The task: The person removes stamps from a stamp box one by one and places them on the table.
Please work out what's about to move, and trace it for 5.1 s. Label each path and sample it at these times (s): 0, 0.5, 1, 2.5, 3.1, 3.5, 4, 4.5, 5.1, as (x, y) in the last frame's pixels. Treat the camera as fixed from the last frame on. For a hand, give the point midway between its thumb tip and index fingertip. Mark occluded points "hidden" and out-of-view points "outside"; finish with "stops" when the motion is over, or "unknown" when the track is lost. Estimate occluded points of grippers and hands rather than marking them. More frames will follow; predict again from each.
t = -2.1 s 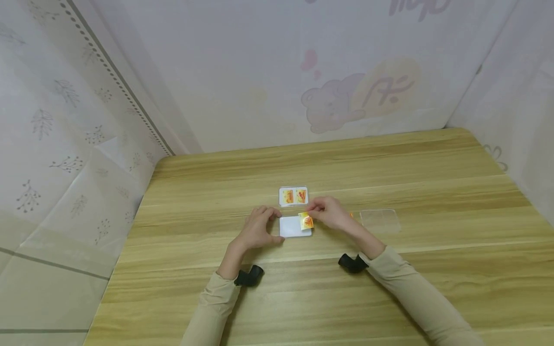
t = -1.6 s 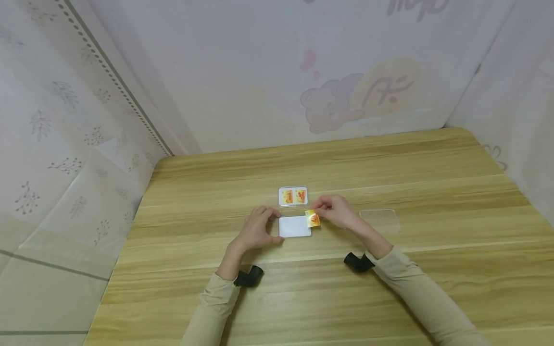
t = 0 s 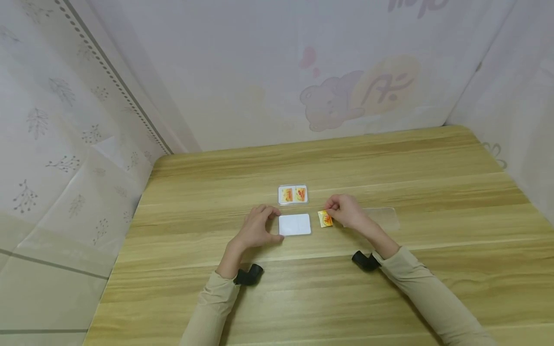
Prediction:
right hand: (322, 212) (324, 214) (325, 217) (353, 199) (369, 201) (378, 201) (391, 201) (396, 205) (393, 208)

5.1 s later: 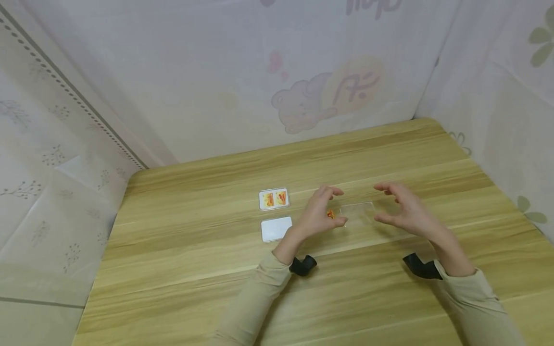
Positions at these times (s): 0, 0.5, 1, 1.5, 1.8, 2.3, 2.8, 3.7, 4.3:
clear plastic box lid: (357, 214) (357, 214) (357, 214) (357, 214) (357, 213) (357, 213) (359, 213) (354, 211) (345, 212)
left hand: (339, 207) (340, 210) (342, 212) (342, 215) (342, 215) (344, 216) (344, 216) (337, 213) (329, 214)
right hand: (369, 203) (367, 206) (364, 210) (363, 212) (361, 213) (363, 214) (363, 213) (358, 213) (350, 212)

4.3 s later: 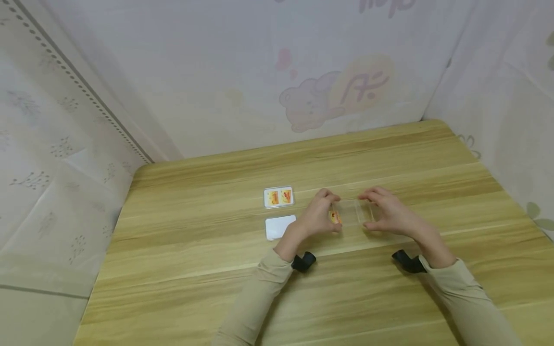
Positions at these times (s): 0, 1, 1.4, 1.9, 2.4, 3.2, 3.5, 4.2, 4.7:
clear plastic box lid: (351, 212) (335, 212) (327, 212) (318, 213) (308, 214) (293, 218) (287, 222) (280, 225) (279, 226)
left hand: (335, 214) (318, 214) (310, 216) (302, 218) (292, 219) (277, 224) (272, 226) (264, 231) (263, 232)
right hand: (356, 213) (339, 212) (332, 212) (322, 214) (312, 215) (298, 220) (292, 222) (283, 227) (282, 228)

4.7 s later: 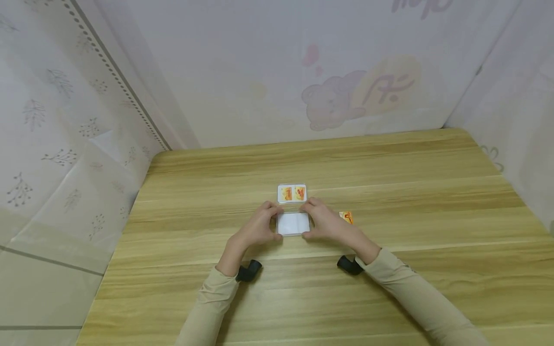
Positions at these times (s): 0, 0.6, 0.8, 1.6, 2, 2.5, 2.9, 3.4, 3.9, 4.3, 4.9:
left hand: (275, 227) (275, 226) (275, 226) (275, 226) (275, 226) (274, 225) (267, 209) (267, 196) (272, 193) stops
right hand: (295, 225) (294, 225) (294, 225) (294, 224) (294, 224) (293, 224) (291, 211) (290, 199) (288, 195) stops

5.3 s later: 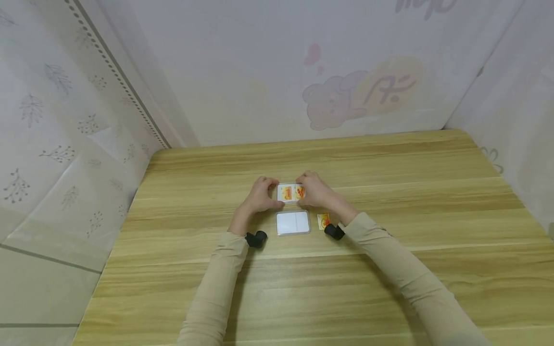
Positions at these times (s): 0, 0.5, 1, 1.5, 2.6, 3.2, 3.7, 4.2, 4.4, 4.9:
clear plastic box lid: (293, 192) (292, 192) (292, 191) (293, 191) (303, 190) (314, 189) (322, 189) (330, 190) (334, 189) (340, 191)
right hand: (290, 194) (290, 193) (290, 193) (291, 192) (304, 191) (315, 189) (324, 190) (332, 189) (336, 190) (342, 191)

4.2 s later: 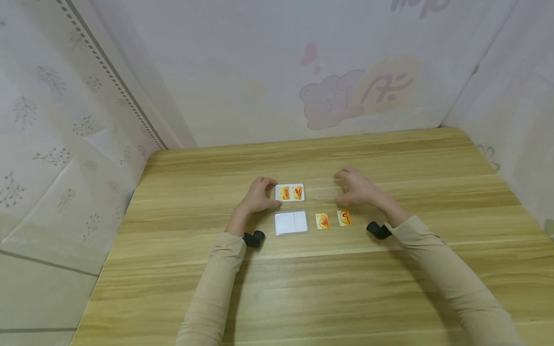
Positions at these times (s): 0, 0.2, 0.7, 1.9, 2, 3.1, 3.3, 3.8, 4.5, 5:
clear plastic box lid: (328, 189) (331, 188) (338, 190) (358, 187) (361, 186) (368, 188) stops
right hand: (330, 189) (333, 189) (339, 190) (359, 187) (361, 187) (368, 189) (368, 189) (368, 189) (361, 186) (352, 183)

